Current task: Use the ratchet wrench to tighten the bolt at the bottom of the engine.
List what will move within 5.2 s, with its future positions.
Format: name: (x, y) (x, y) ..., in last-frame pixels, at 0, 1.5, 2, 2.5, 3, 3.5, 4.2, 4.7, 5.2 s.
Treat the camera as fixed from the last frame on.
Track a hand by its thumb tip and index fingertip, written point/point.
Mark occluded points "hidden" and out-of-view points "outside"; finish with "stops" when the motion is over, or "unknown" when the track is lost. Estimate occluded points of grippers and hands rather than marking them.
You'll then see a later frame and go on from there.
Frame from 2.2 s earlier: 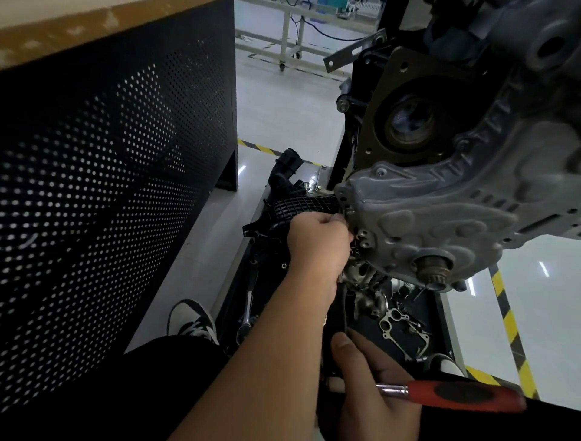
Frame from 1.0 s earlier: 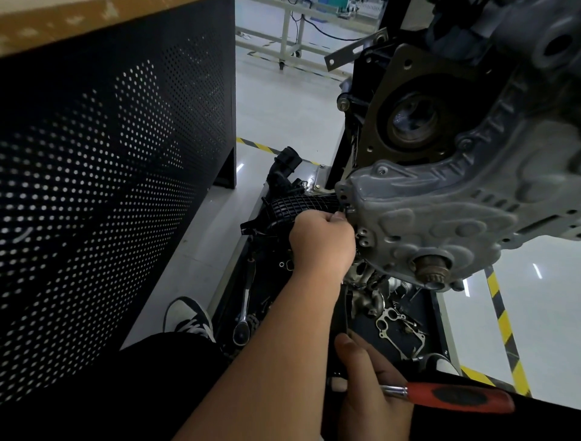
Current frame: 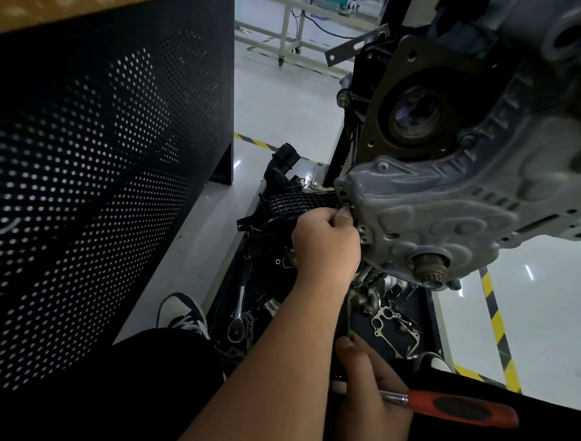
red-handled ratchet wrench with black extension: hidden (399, 363) (405, 367) (413, 377) (395, 383) (365, 356) (375, 385) (357, 369) (359, 349)

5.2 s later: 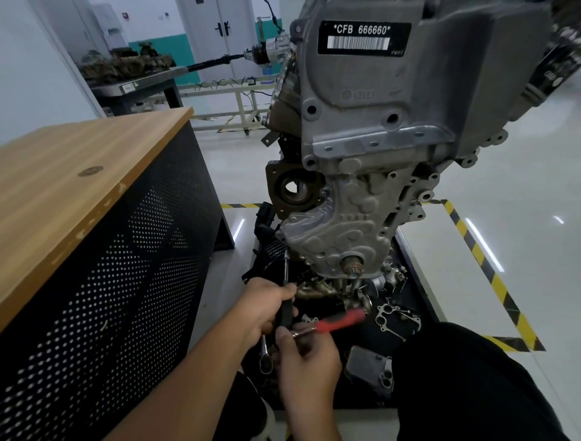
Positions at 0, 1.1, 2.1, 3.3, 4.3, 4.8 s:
red-handled ratchet wrench with black extension: (310, 329) (291, 316) (317, 330) (316, 336) (322, 334) (312, 344)
left hand: (295, 286)/(292, 302) (297, 284)/(292, 294) (296, 288)/(289, 306) (294, 288)/(292, 301) (288, 260)/(291, 269) (289, 252)/(289, 252)
right hand: (284, 324)/(291, 322) (296, 315)/(287, 313) (290, 326)/(291, 327) (292, 328)/(289, 329) (293, 328)/(293, 332) (285, 326)/(276, 334)

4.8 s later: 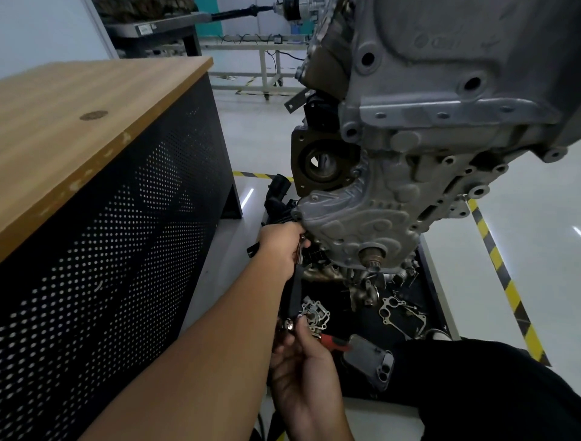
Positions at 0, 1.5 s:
red-handled ratchet wrench with black extension: (319, 337) (335, 316)
left hand: (303, 233)/(303, 233) (297, 253)/(301, 269)
right hand: (292, 316)/(282, 322) (311, 293)/(305, 306)

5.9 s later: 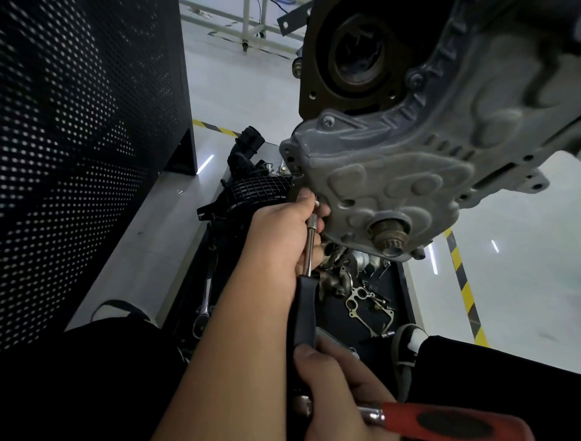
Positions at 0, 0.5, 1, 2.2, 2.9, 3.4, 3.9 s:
red-handled ratchet wrench with black extension: hidden (377, 378) (401, 374) (392, 373) (305, 369) (365, 375) (363, 393)

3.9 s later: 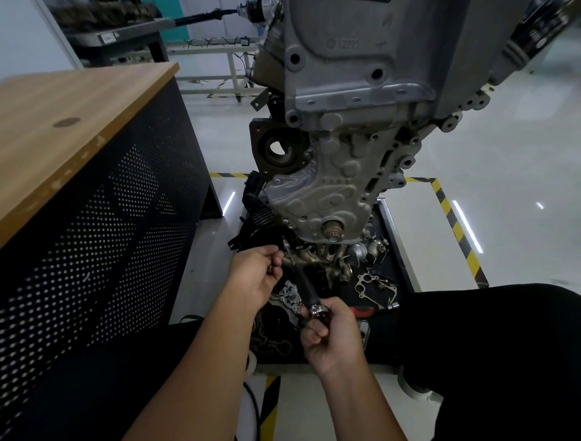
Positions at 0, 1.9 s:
red-handled ratchet wrench with black extension: (319, 311) (485, 282)
left hand: (268, 270)/(279, 252) (401, 187)/(399, 189)
right hand: (315, 303)/(312, 306) (476, 259)/(468, 263)

